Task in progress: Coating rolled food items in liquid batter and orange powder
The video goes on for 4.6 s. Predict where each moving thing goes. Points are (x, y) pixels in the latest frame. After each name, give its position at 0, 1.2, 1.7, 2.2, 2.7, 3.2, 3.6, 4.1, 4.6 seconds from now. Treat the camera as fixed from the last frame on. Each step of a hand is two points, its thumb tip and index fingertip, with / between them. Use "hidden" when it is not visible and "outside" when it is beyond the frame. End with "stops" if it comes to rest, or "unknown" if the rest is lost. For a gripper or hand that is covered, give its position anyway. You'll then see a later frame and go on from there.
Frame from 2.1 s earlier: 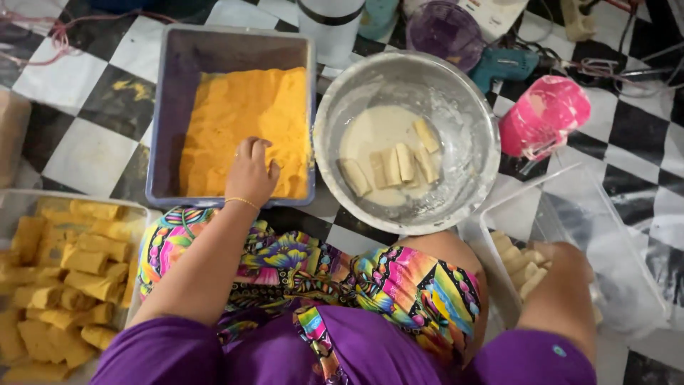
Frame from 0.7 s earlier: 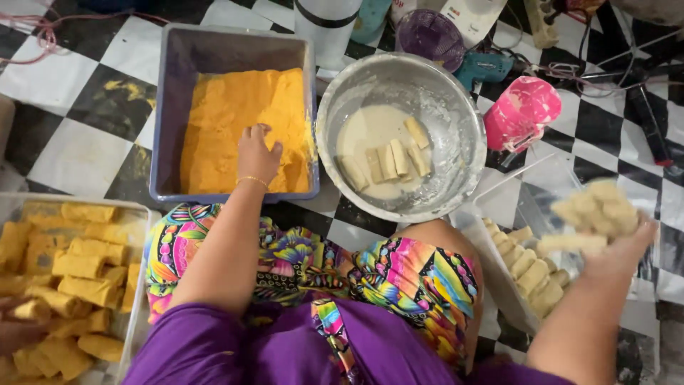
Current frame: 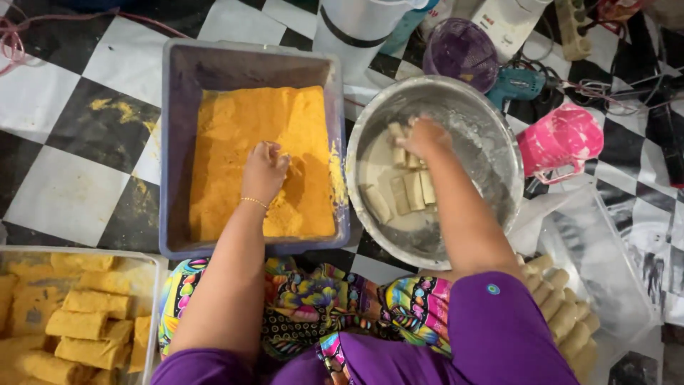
food roll: hidden (362, 164) (314, 182) (308, 194) (288, 140) (286, 125) stops
food roll: hidden hidden hidden (375, 147) (401, 149) (312, 204) (309, 201) (306, 191) (307, 121)
food roll: hidden hidden hidden hidden hidden hidden (404, 189) (398, 182) (415, 173)
left hand: (287, 161)/(278, 153) (283, 199)/(277, 174) (308, 196)/(303, 175) (313, 171)/(310, 175) (316, 194)/(295, 169) (310, 178)/(308, 190) (308, 189)/(296, 177) (314, 212)/(305, 186) (294, 209)/(283, 191)
right hand: (397, 139)/(412, 123) (361, 189)/(369, 142) (377, 145)/(387, 141) (369, 146)/(375, 143) (387, 139)/(404, 136) (345, 182)/(337, 176) (397, 193)/(403, 190) (394, 189)/(397, 184) (404, 167)/(414, 149)

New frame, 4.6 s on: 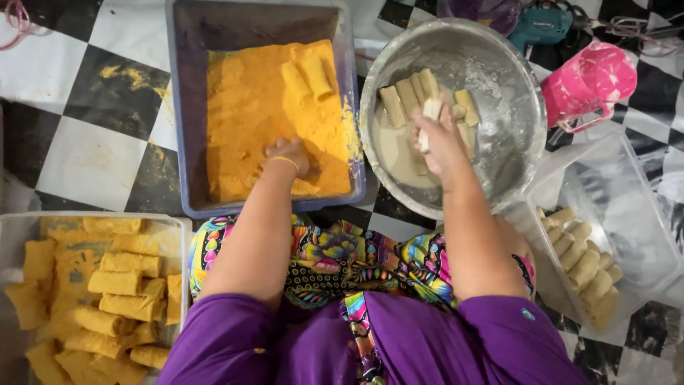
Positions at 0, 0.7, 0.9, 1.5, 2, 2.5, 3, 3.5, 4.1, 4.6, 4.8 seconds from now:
food roll: (430, 122) (320, 145) (316, 150) (292, 100) (276, 79) stops
food roll: hidden (419, 152) (417, 145) (436, 121) (329, 163) (326, 161) (321, 134) (246, 81) stops
food roll: (392, 107) (392, 107) (392, 107) (392, 107) (388, 105) (386, 104) (421, 96) (290, 179) (308, 157) (305, 151) (303, 155)
left hand: (307, 170)/(294, 153) (327, 151)/(312, 138) (309, 131)/(304, 129) (295, 135)/(281, 127) (335, 171)/(332, 172) (322, 131)/(319, 132) (327, 159)/(314, 140) (298, 146)/(300, 144) (295, 129)/(280, 134) (303, 165)/(289, 143) (299, 132)/(283, 131)
right hand: (418, 117)/(429, 97) (419, 155)/(426, 147) (420, 150)/(424, 146) (421, 117)/(432, 107) (370, 109)/(373, 107) (383, 110)/(398, 97) (409, 106)/(439, 69) (360, 137)/(346, 135) (438, 143)/(450, 129) (432, 145)/(441, 137) (417, 156)/(422, 133)

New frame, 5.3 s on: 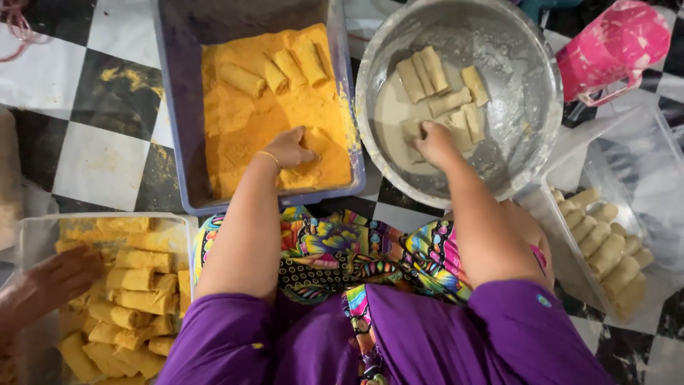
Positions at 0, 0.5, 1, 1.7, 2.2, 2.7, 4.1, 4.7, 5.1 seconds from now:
food roll: (312, 144) (289, 47) stops
food roll: (415, 137) (381, 124) (313, 130) (328, 148) (287, 96) stops
food roll: hidden hidden (441, 129) (455, 109) (321, 160) (319, 154) (312, 80) stops
food roll: hidden hidden hidden hidden (466, 125) (453, 120) (312, 139) (328, 156) (261, 91)
food roll: hidden hidden hidden hidden hidden hidden hidden (446, 132) (443, 96)
left hand: (314, 160)/(305, 136) (314, 170)/(316, 161) (317, 144)/(301, 129) (317, 168)/(318, 140) (321, 140)/(314, 150) (304, 131)/(295, 135) (317, 163)/(307, 146) (328, 180)/(319, 151) (278, 133)/(261, 129)
right hand: (411, 144)/(414, 134) (381, 144)/(383, 118) (439, 129)/(441, 124) (439, 101)/(448, 85) (366, 133)/(356, 129) (451, 130)/(459, 122) (448, 104)/(451, 95) (442, 128)/(449, 119) (430, 114)/(455, 70)

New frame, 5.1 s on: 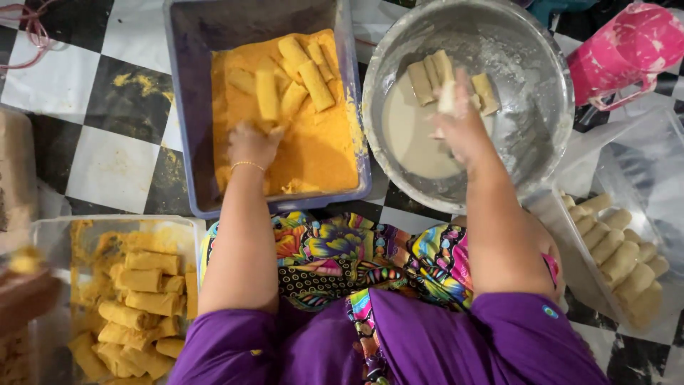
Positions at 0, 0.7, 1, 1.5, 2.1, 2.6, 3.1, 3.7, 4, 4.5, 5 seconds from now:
food roll: (447, 99) (330, 156) (326, 168) (328, 146) (234, 45) stops
food roll: (455, 107) (453, 114) (440, 120) (444, 120) (339, 169) (333, 144) (323, 150) (263, 72) (265, 38) stops
food roll: (420, 83) (420, 83) (420, 83) (420, 83) (420, 83) (419, 80) (417, 100) (443, 91) (336, 161) (334, 148) (332, 154)
food roll: hidden (432, 75) (432, 75) (432, 75) (432, 75) (432, 75) (432, 75) (432, 75) (432, 75) (432, 75) (409, 123)
left hand: (281, 137)/(264, 132) (335, 169)/(319, 143) (323, 132)/(316, 125) (326, 163)/(323, 147) (321, 156)/(320, 168) (330, 152)/(319, 142) (332, 171)/(324, 149) (290, 139)/(272, 138) (312, 138)/(311, 155) (330, 136)/(322, 126) (338, 172)/(326, 155)
right hand: (433, 119)/(459, 74) (454, 121)/(462, 112) (437, 133)/(445, 113) (448, 116)/(446, 111) (350, 168)/(341, 152) (419, 91)/(423, 71) (419, 110)/(427, 97) (427, 85)/(442, 83) (347, 155)/(339, 145) (440, 92)/(443, 64) (411, 130)/(415, 117)

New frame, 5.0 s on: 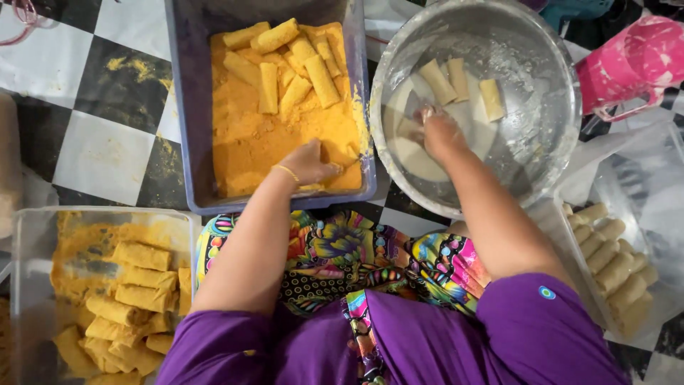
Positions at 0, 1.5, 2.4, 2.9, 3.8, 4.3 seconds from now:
food roll: (337, 158) (264, 58) stops
food roll: (413, 126) (322, 146) (279, 80) stops
food roll: (437, 82) (419, 94) (424, 102) (329, 151) (334, 142) (330, 83)
food roll: (457, 79) (457, 79) (457, 79) (442, 73) (436, 117) (333, 169)
left hand: (340, 174)/(327, 156) (335, 149)/(328, 144) (293, 155)/(277, 148) (329, 170)/(326, 149) (338, 162)/(328, 141) (325, 140)/(320, 156)
right hand: (414, 133)/(418, 120) (424, 101)/(431, 89) (412, 126)/(439, 83) (422, 75)/(421, 62) (418, 113)/(425, 95) (351, 149)/(350, 144)

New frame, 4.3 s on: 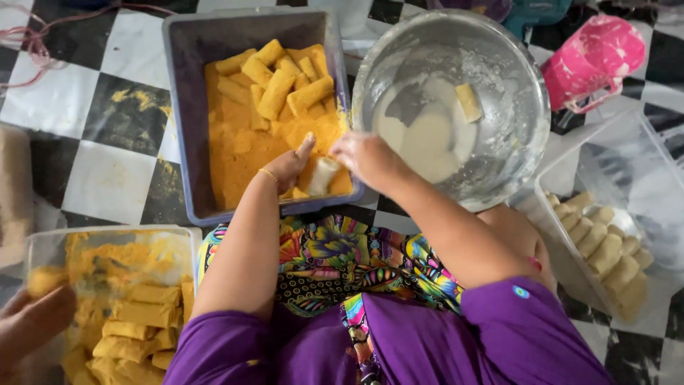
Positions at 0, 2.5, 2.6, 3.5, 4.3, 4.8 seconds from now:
food roll: (323, 176) (297, 105) stops
food roll: (468, 103) (313, 162) (289, 149) (312, 185) (234, 133) hidden
bunch of pale rolls: hidden hidden hidden (566, 206) (572, 230) (582, 231)
left hand: (314, 150)/(311, 167) (301, 153)/(307, 151) (287, 157)/(276, 156) (320, 170)/(310, 172) (227, 136)/(218, 120) (291, 177)/(278, 174)
right hand: (336, 155)/(334, 149) (458, 132)/(455, 126) (519, 144)/(517, 137) (558, 216)/(579, 216) (560, 220)/(577, 217) (585, 215)/(604, 209)

